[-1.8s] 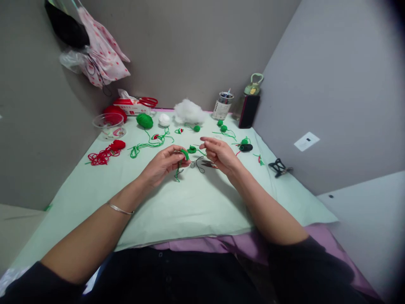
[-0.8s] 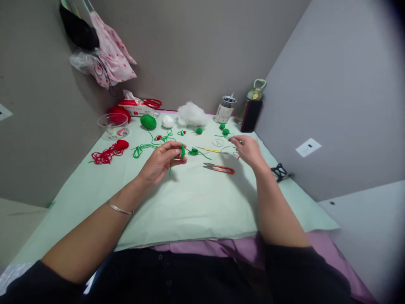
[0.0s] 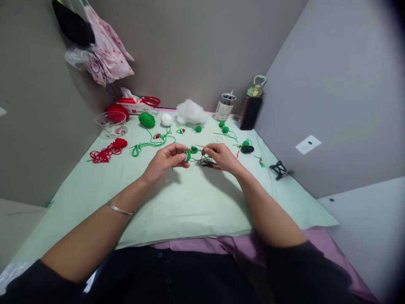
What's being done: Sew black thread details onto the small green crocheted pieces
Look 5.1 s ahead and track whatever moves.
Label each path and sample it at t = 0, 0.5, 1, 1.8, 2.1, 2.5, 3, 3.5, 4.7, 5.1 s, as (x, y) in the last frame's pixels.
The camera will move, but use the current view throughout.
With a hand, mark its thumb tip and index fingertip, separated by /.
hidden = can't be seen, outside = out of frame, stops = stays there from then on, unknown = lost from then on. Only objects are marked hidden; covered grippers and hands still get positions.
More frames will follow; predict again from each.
small green and red crocheted watermelon piece: (187, 156) (189, 158) (192, 155) (187, 156) (180, 150) (181, 148) (184, 151) (185, 153) (188, 155) (190, 157)
black thread with needle: (204, 160) (193, 164) (194, 166) (191, 167) (191, 172) (199, 172) (194, 171) (194, 171) (198, 168) (198, 169)
left hand: (188, 155)/(189, 151) (191, 158)/(187, 156) (185, 150)/(182, 158) (186, 159)/(189, 158) (183, 152)/(178, 150) (182, 148)/(178, 148) (184, 149)/(181, 152) (185, 151)/(181, 154) (188, 154)/(187, 159) (188, 155)/(189, 161)
right hand: (204, 149)/(202, 156) (193, 152)/(185, 156) (195, 150)/(190, 155) (190, 154)/(188, 163) (190, 156)/(185, 164) (201, 145)/(194, 150) (195, 152)/(194, 154) stops

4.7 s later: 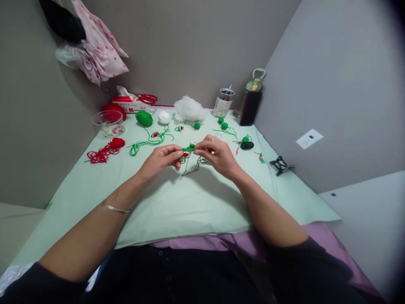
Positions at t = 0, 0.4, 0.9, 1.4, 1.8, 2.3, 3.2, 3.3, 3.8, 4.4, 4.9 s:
small green and red crocheted watermelon piece: (186, 153) (187, 155) (188, 154) (187, 153) (186, 152) (185, 150) (185, 156) (186, 157) (180, 155) (180, 154) (176, 151)
black thread with needle: (196, 165) (196, 166) (195, 166) (195, 166) (192, 167) (192, 167) (186, 168) (186, 169) (196, 162) (189, 166) (216, 135)
left hand: (185, 152)/(185, 156) (186, 153)/(187, 158) (186, 153)/(187, 157) (186, 152)/(185, 155) (186, 153)/(185, 153) (185, 151)/(184, 150) (190, 157)/(185, 160) (190, 159)/(186, 162) (181, 154)/(179, 154) (182, 154)/(178, 155) (177, 152)/(174, 153)
right hand: (194, 150)/(194, 153) (193, 152)/(194, 154) (193, 153)/(196, 154) (196, 155)/(195, 156) (194, 156)/(193, 158) (193, 155)/(193, 156) (189, 155)/(187, 157) (189, 156)/(187, 159) (225, 123)/(227, 129) (208, 135)/(204, 140) (252, 115)/(252, 124)

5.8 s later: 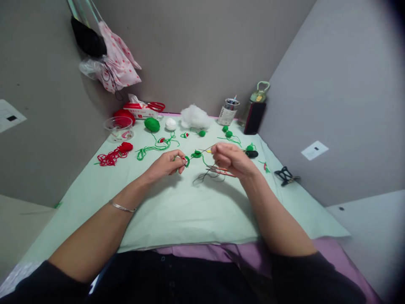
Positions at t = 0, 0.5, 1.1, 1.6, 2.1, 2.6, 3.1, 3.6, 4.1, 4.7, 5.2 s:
small green and red crocheted watermelon piece: (186, 161) (184, 157) (186, 155) (188, 155) (188, 156) (190, 157) (192, 157) (185, 150) (183, 148) (191, 157) (193, 159)
black thread with needle: (204, 176) (216, 170) (204, 180) (199, 177) (200, 177) (201, 178) (199, 176) (201, 177) (198, 178) (201, 180) (201, 182)
orange thread snips: (221, 171) (221, 171) (221, 171) (221, 171) (221, 171) (221, 171) (221, 171) (221, 171) (225, 168) (210, 151) (208, 157)
left hand: (187, 161)/(184, 162) (185, 158)/(182, 157) (187, 155)/(182, 155) (189, 156)/(185, 157) (190, 157)/(184, 157) (189, 160)/(187, 159) (190, 162)/(189, 159) (185, 154)/(182, 152) (184, 152)/(180, 149) (192, 159)/(188, 158) (193, 162)/(190, 160)
right hand: (217, 146)/(213, 155) (233, 150)/(222, 158) (202, 159)/(199, 159) (198, 161)/(198, 164) unknown

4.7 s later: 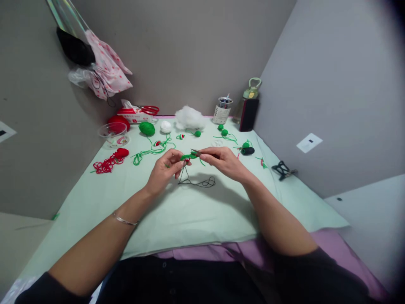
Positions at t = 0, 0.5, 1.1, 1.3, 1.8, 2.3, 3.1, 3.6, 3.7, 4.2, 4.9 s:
orange thread snips: (200, 153) (199, 159) (199, 161) (199, 161) (198, 160) (199, 161) (199, 161) (210, 171) (216, 171) stops
right hand: (200, 156)/(197, 161) (198, 161)/(195, 165) (197, 163)/(195, 168) (198, 162)/(196, 169) (200, 159)/(199, 168) (199, 162)/(197, 168) (198, 163)/(200, 169) (202, 164)/(204, 167) (197, 162)/(195, 164) (196, 160)/(194, 163) (191, 164)/(189, 168)

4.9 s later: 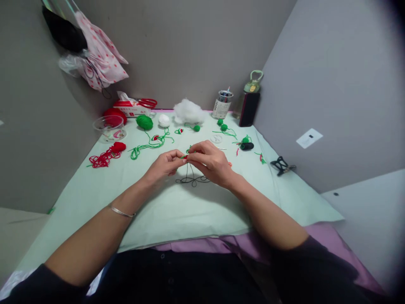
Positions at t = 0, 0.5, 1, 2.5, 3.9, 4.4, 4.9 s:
small green and red crocheted watermelon piece: (185, 157) (170, 144) (155, 135) (148, 133) (189, 152) stops
black thread with needle: (192, 178) (193, 160) hidden (211, 181) (198, 184) (199, 183) (213, 186)
left hand: (189, 160)/(184, 162) (171, 147)/(166, 149) (154, 137)/(151, 138) (148, 137)/(146, 136) unknown
right hand: (190, 158)/(187, 162) (257, 111)/(252, 123) unknown

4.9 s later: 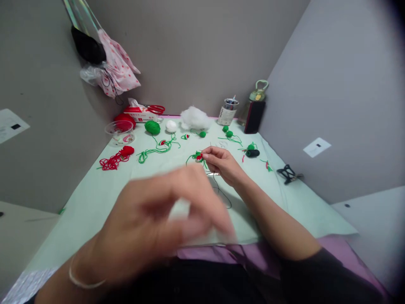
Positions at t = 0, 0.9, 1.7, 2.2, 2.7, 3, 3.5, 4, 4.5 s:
small green and red crocheted watermelon piece: (199, 157) (188, 158) (191, 160) (191, 162) (192, 163) (191, 162) (193, 164) (189, 163) (180, 157)
black thread with needle: (221, 193) (207, 190) (207, 188) (207, 189) (208, 188) (208, 187) (208, 188) (203, 188) (187, 172)
right hand: (203, 155)/(203, 158) (206, 154)/(202, 153) (202, 160)/(199, 164) (200, 163)/(198, 164) (199, 163)/(197, 164) (200, 162)/(197, 164) (198, 163)/(199, 165) (195, 167)/(191, 168) (228, 141)/(226, 144)

